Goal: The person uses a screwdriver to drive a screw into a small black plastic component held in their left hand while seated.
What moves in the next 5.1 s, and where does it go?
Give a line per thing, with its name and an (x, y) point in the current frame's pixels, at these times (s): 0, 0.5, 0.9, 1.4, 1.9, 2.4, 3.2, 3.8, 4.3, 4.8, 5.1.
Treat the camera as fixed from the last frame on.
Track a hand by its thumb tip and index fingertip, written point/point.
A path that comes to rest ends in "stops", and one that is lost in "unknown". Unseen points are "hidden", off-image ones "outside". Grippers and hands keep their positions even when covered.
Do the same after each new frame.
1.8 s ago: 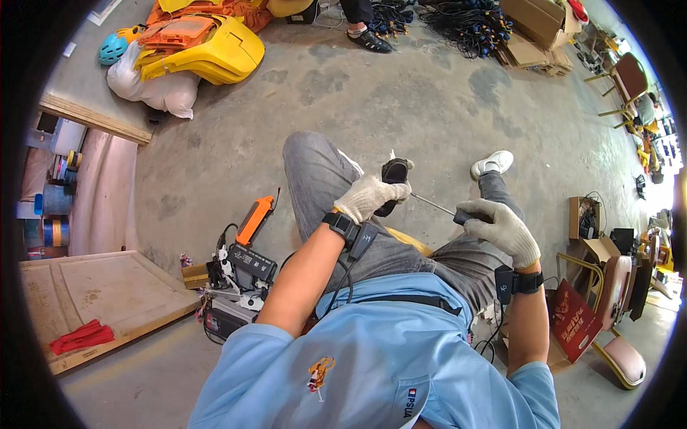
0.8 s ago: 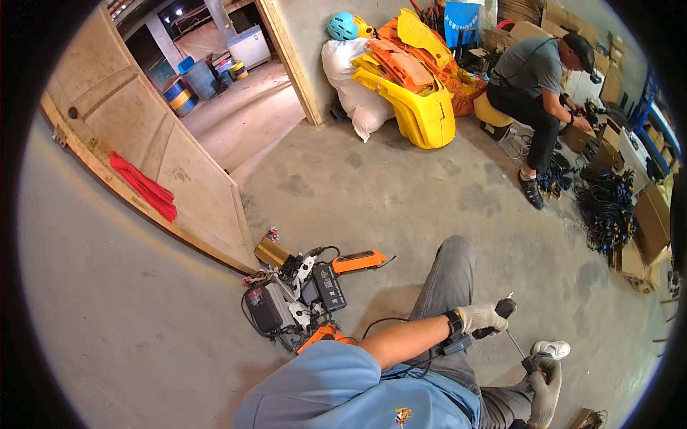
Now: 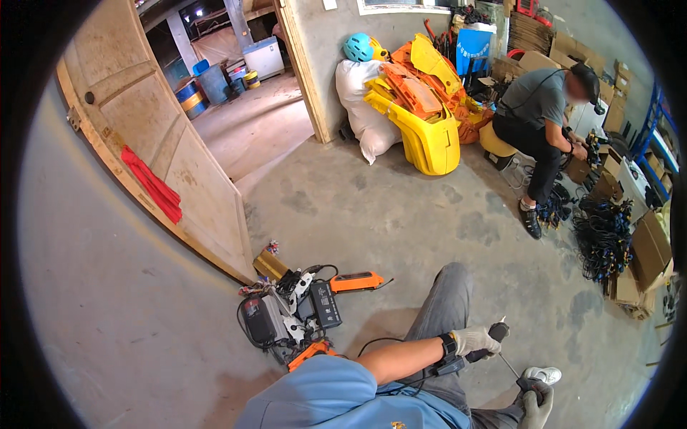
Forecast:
screwdriver with black and red handle: (522, 381) (523, 379) (525, 380) (525, 387) (524, 375) (523, 375) (529, 360) (527, 360) (526, 359) (524, 357) (523, 366)
left hand: (501, 347)/(501, 343) (500, 346)/(500, 343) (501, 346)/(506, 334) (502, 349)/(506, 343) (500, 341)/(504, 329) (500, 341)/(504, 329) (492, 345)/(493, 344) (485, 348)/(495, 327) (488, 346)/(491, 341) (488, 347)/(493, 335) (490, 351)/(492, 342)
right hand: (530, 393)/(534, 381) (532, 392)/(537, 380) (534, 391)/(541, 378) (536, 391)/(541, 379) (535, 390)/(541, 381) (534, 391)/(539, 382) (537, 378)/(542, 371) (534, 376)/(539, 371) (531, 379)/(539, 369) (531, 376)/(545, 365) (537, 378)/(541, 372)

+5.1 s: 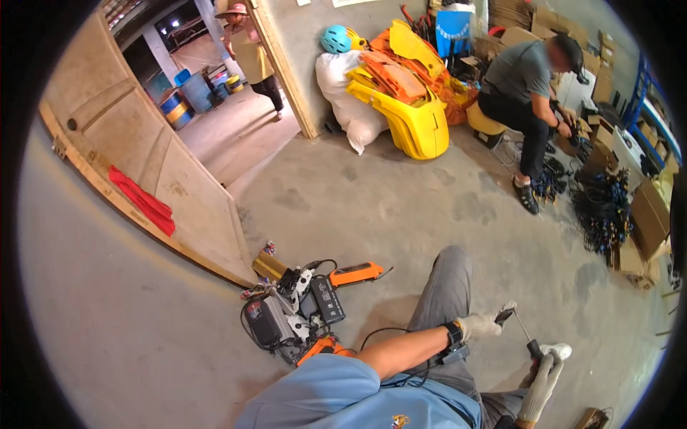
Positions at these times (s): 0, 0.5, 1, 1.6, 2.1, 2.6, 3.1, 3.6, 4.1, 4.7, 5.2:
left hand: (498, 332)/(500, 323) (500, 332)/(500, 323) (499, 332)/(504, 322) (498, 329)/(496, 324) (503, 330)/(517, 312) (493, 329)/(506, 308) (490, 330)/(503, 310) (498, 317)/(509, 295) (496, 325)/(501, 305) (491, 329)/(502, 312) (496, 324)/(506, 305)
right hand: (547, 358)/(552, 351) (546, 356)/(549, 352) (544, 361)/(549, 356) (538, 361)/(545, 353) (540, 368)/(552, 355) (545, 357)/(550, 353) (536, 363)/(540, 358) (532, 356)/(545, 343) (531, 358)/(544, 347) (528, 364)/(538, 354) (540, 355)/(542, 350)

